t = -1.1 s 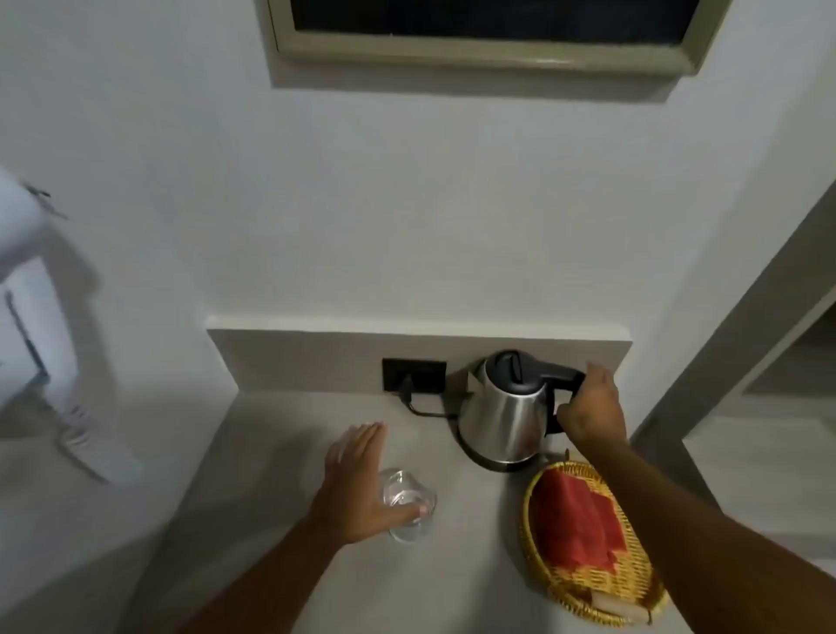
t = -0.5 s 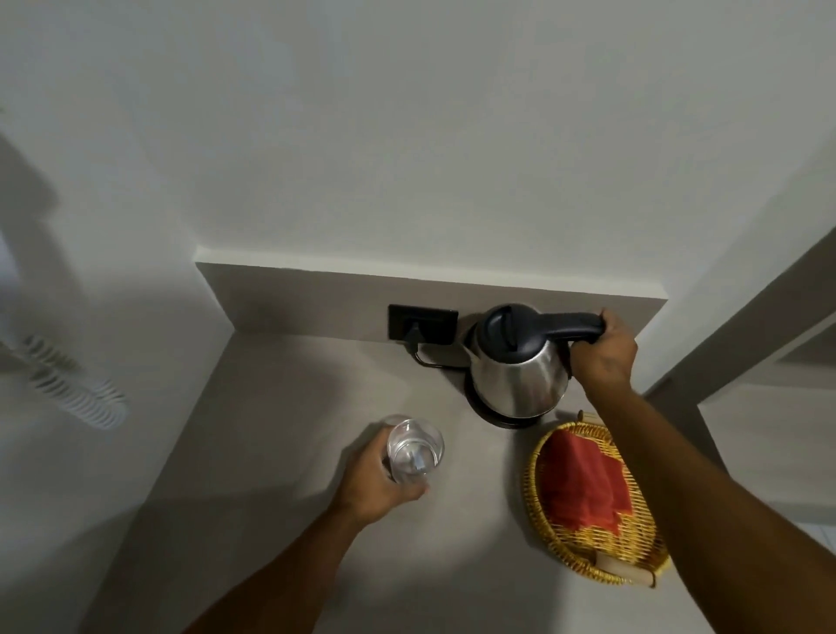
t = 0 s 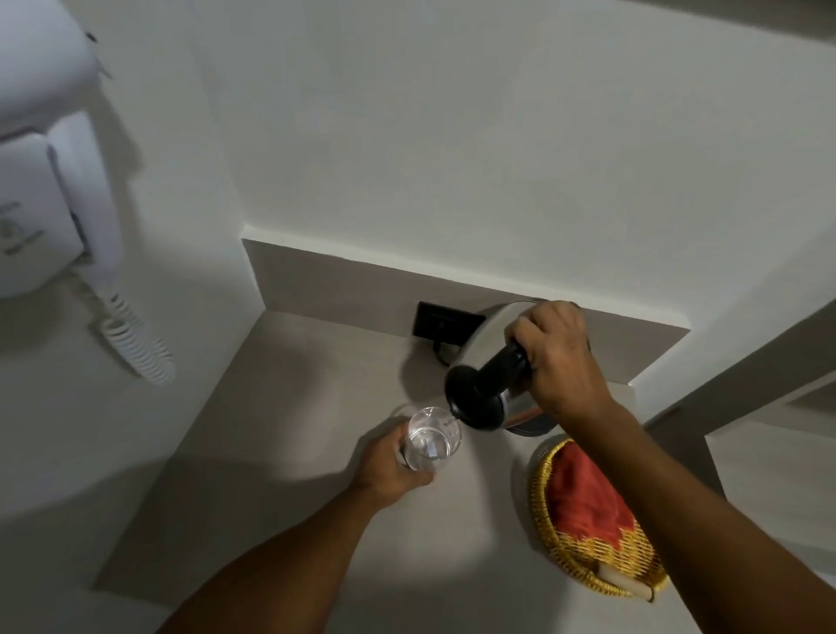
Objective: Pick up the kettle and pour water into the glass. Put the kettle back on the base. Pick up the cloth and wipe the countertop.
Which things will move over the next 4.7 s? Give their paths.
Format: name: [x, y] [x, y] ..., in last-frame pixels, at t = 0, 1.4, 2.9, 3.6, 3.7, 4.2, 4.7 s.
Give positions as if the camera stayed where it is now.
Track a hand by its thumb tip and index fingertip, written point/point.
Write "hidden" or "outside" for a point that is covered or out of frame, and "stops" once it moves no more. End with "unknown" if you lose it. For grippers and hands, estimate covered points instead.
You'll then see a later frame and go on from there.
stainless steel electric kettle: [500, 362] [495, 335] [545, 373] stops
clear drinking glass: [430, 438] [430, 438] [430, 438] [430, 438] [430, 438] [432, 438] [401, 388]
red cloth: [587, 497] [587, 497] [587, 497] [586, 475] [581, 465] [476, 473] [421, 436]
left hand: [432, 479]/[423, 430] [436, 480]/[425, 431] [441, 483]/[436, 427] [429, 484]/[399, 419] [428, 484]/[398, 418] [451, 480]/[426, 410] [425, 418]/[404, 375]
right hand: [509, 355]/[512, 342] [488, 333]/[485, 321] [610, 370]/[615, 352] [550, 474]/[588, 456] [558, 471]/[587, 454] [458, 493]/[483, 456] [394, 460]/[401, 426]

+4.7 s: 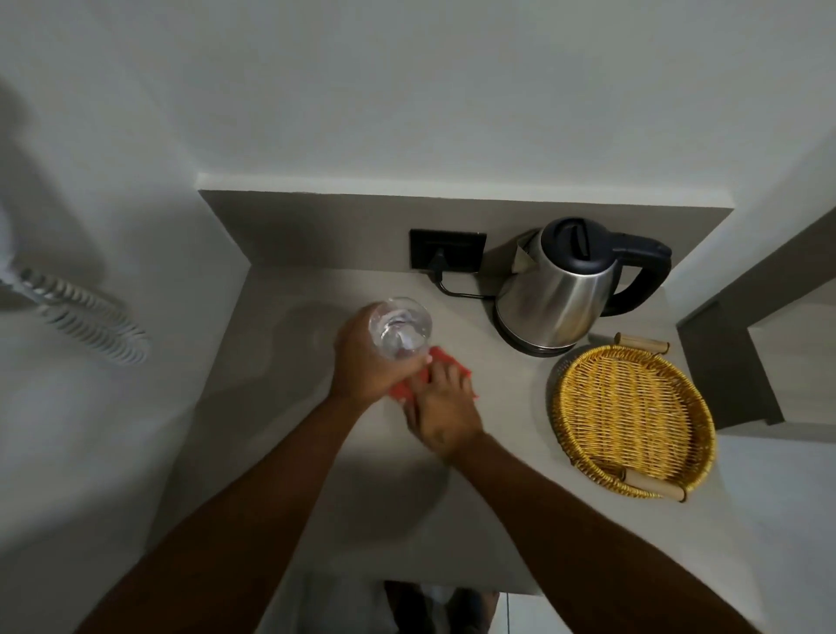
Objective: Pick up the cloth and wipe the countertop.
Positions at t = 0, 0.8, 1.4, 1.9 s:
clear drinking glass: [400, 329] [384, 340] [438, 372] [437, 376]
red cloth: [432, 374] [468, 348] [496, 375] [619, 369]
left hand: [429, 357]/[400, 315] [413, 374]/[380, 322] [460, 407]/[442, 351] [457, 415]/[435, 346]
right hand: [407, 402]/[410, 367] [452, 363]/[468, 337] [479, 389]/[496, 361] [592, 370]/[625, 356]

